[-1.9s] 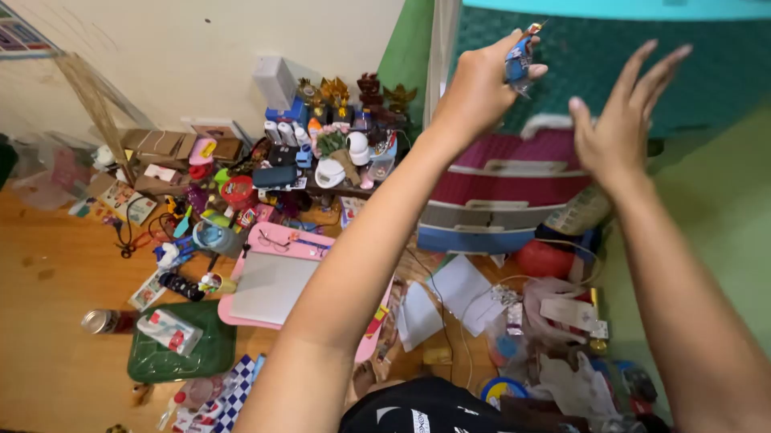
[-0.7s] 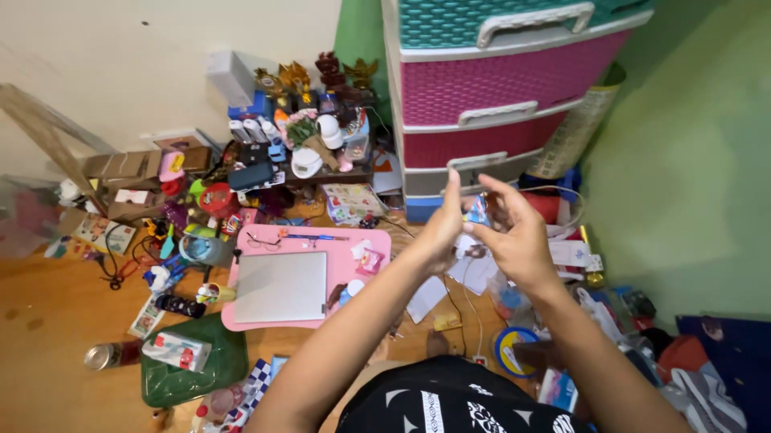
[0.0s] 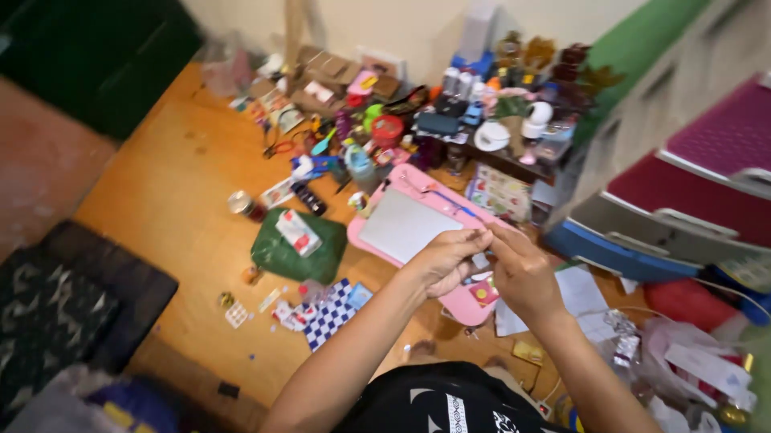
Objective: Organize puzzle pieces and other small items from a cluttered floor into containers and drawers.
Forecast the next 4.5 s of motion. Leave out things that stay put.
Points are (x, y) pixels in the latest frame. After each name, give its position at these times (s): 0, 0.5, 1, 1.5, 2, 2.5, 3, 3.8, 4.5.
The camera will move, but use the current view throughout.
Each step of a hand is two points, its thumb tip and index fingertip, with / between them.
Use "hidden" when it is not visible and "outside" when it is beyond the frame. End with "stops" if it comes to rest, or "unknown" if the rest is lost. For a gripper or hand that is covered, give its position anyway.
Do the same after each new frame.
small drink carton: (479, 260) (352, 286) (221, 280) (138, 333) (60, 309) outside (14, 125) (90, 21) (156, 19)
left hand: (485, 233)/(497, 236) (346, 267)/(361, 263) (185, 285)/(210, 266) (131, 330)/(150, 322) (60, 307)/(78, 298) outside (17, 136)/(24, 131) (95, 26)/(94, 28) (159, 23)/(162, 25)
right hand: (499, 254)/(486, 230) (373, 290)/(337, 262) (234, 284)/(200, 277) (138, 330)/(119, 327) (50, 321)/(42, 305) outside (4, 131)/(9, 132) (87, 19)/(95, 15) (146, 17)/(156, 11)

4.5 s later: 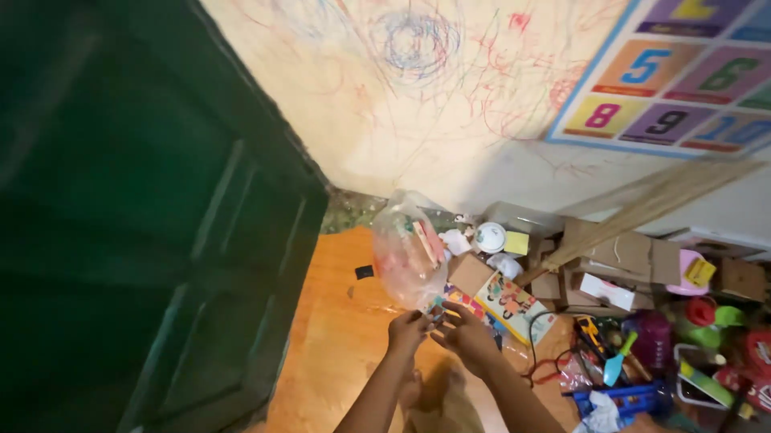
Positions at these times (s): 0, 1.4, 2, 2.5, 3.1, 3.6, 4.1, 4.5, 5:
small drink carton: (434, 314) (420, 282) (420, 282) (420, 282) (420, 282) (420, 282) (420, 282) (422, 286) (426, 246)
translucent plastic trash bag: (410, 253) (410, 253) (409, 276) (424, 276) (426, 273) (409, 267) (408, 270) (413, 276) (411, 249)
crumpled white tissue: (454, 241) hidden (432, 262) (422, 280) (408, 276) (408, 276) (408, 276) (413, 277) (415, 248)
left hand: (430, 315)/(433, 315) (441, 268)/(437, 257) (407, 298)/(404, 281) (405, 294)/(397, 285) (443, 303)/(440, 291) (431, 318)/(421, 307) (408, 309)/(411, 298) (399, 247)/(401, 244) (374, 236)/(371, 218)
right hand: (446, 332)/(440, 304) (456, 264)/(464, 252) (446, 269)/(444, 259) (438, 295)/(434, 282) (481, 302)/(484, 297) (478, 289)/(474, 283) (419, 306)/(443, 300) (418, 319)/(432, 308) (445, 263)/(445, 257)

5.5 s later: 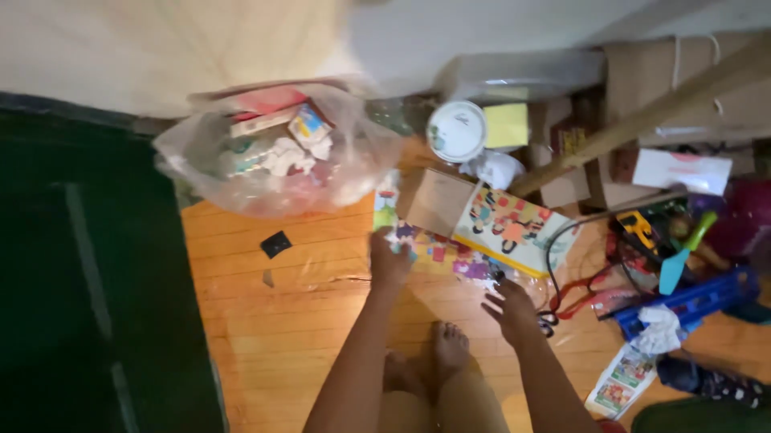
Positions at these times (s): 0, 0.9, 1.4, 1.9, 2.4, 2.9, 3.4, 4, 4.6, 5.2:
cream zipper pouch with yellow trim: (512, 229) (555, 262) hidden hidden hidden hidden (740, 320) (634, 196) (678, 203) (675, 185)
flat brown cardboard box: (436, 202) (436, 202) (436, 202) (436, 202) (436, 202) (436, 202) (436, 202) (436, 202) (573, 260) outside
left hand: (403, 242)/(386, 226) (487, 316)/(476, 263) outside unknown
right hand: (496, 285)/(496, 280) (554, 289)/(568, 269) outside unknown

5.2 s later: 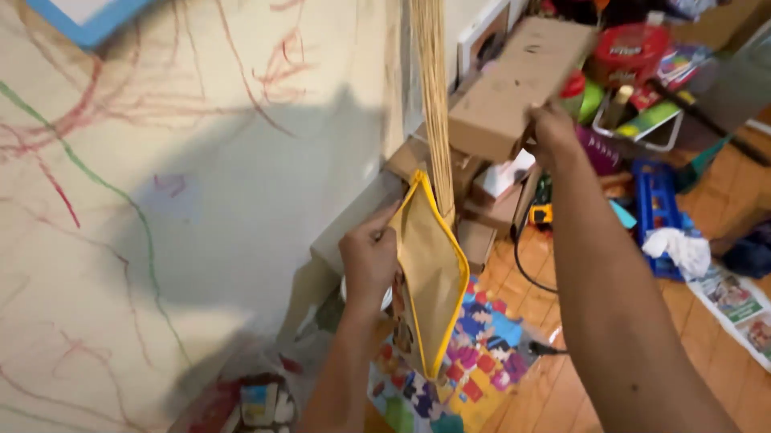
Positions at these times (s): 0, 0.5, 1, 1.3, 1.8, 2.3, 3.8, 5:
cream zipper pouch with yellow trim: (428, 277) (404, 293) (406, 308) (413, 304) (414, 315) (406, 323) (366, 340) (533, 376)
flat brown cardboard box: (520, 87) (434, 119) stops
straw stick broom: (431, 102) (431, 102) (431, 102) (431, 102) (425, 143) (433, 130) (455, 153) (455, 153)
black power cord with plug: (530, 277) (530, 277) (530, 277) (544, 265) (569, 267) stops
crumpled white plastic bag: hidden hidden hidden hidden hidden hidden (419, 102) (387, 126)
colorful jigsaw puzzle pieces: (458, 355) (458, 355) (458, 355) (458, 355) (458, 355) (458, 355) (458, 355) (447, 327)
left hand: (388, 231)/(395, 204) (385, 242)/(393, 220) (397, 258)/(411, 241) (391, 261)/(406, 243) (393, 270)/(407, 249) (386, 277)/(399, 255) (363, 280)/(377, 264) (428, 370)/(433, 397)
right hand: (540, 105)/(554, 95) (513, 187)/(518, 167) (554, 326)/(560, 321) (508, 324)/(518, 314) (446, 254)/(461, 245) (456, 241)/(472, 228) (460, 205)/(458, 181) (503, 283)/(519, 264)

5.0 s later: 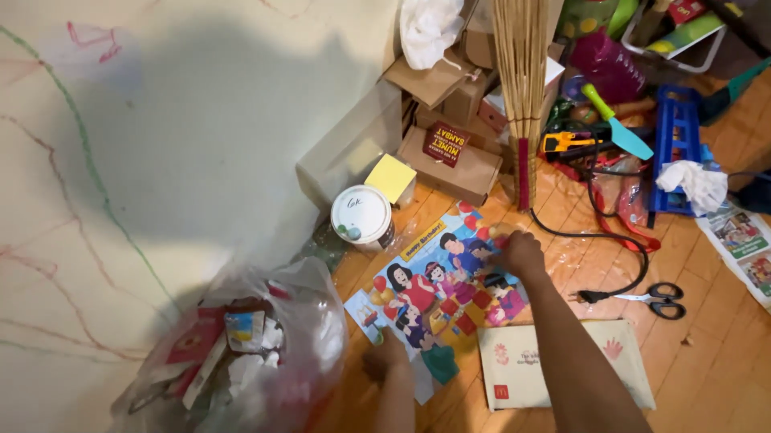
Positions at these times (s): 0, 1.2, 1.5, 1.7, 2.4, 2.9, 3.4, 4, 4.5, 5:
colorful jigsaw puzzle pieces: (436, 292) (479, 292) (483, 302) (484, 307) (494, 314) (496, 316) (507, 338) (489, 350) (491, 347) (559, 367)
left hand: (385, 326)/(383, 352) (429, 295)/(420, 301) (431, 268)/(408, 258) (434, 274)/(423, 272) (421, 321)/(383, 303) (445, 333)/(440, 323) (437, 402)/(396, 358) (420, 388)/(414, 386) (449, 371)/(428, 368) (472, 370)/(462, 367)
right hand: (489, 260)/(511, 245) (475, 298)/(486, 286) (509, 265)/(541, 255) (501, 270)/(525, 257) (499, 359)/(553, 329) (509, 339)/(518, 337) (514, 282)/(545, 265) (482, 331)/(490, 310) (480, 323)/(498, 288) (576, 412)/(607, 420)

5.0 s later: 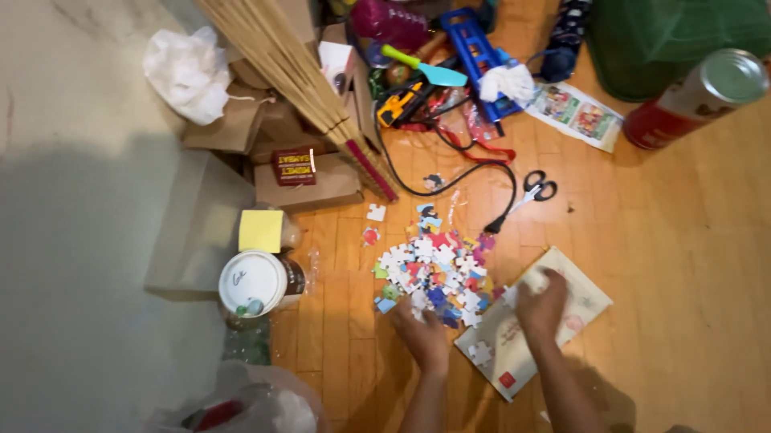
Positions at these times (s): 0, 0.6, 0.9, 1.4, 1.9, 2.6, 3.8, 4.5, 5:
cream zipper pouch with yellow trim: (532, 322) (549, 318) (573, 286) (531, 191) (403, 172) (411, 229) (396, 217) (387, 234) (383, 249)
colorful jigsaw puzzle pieces: (434, 274) (459, 299) (459, 299) (459, 299) (434, 293) (449, 305) (437, 306) (457, 287) (466, 291)
left hand: (426, 312)/(418, 316) (478, 320)/(475, 320) (537, 294)/(520, 251) (493, 233)/(487, 210) (375, 245)/(382, 212) (400, 271)/(383, 226) (406, 272)/(371, 219) (393, 289)/(358, 237) (390, 299)/(357, 247)
right hand: (511, 279)/(532, 267) (551, 281)/(551, 281) (526, 263)/(531, 261) (520, 222)/(520, 213) (426, 311)/(443, 247) (424, 302)/(424, 265) (462, 285)/(507, 248) (408, 317)/(406, 261) (422, 282)/(420, 246)

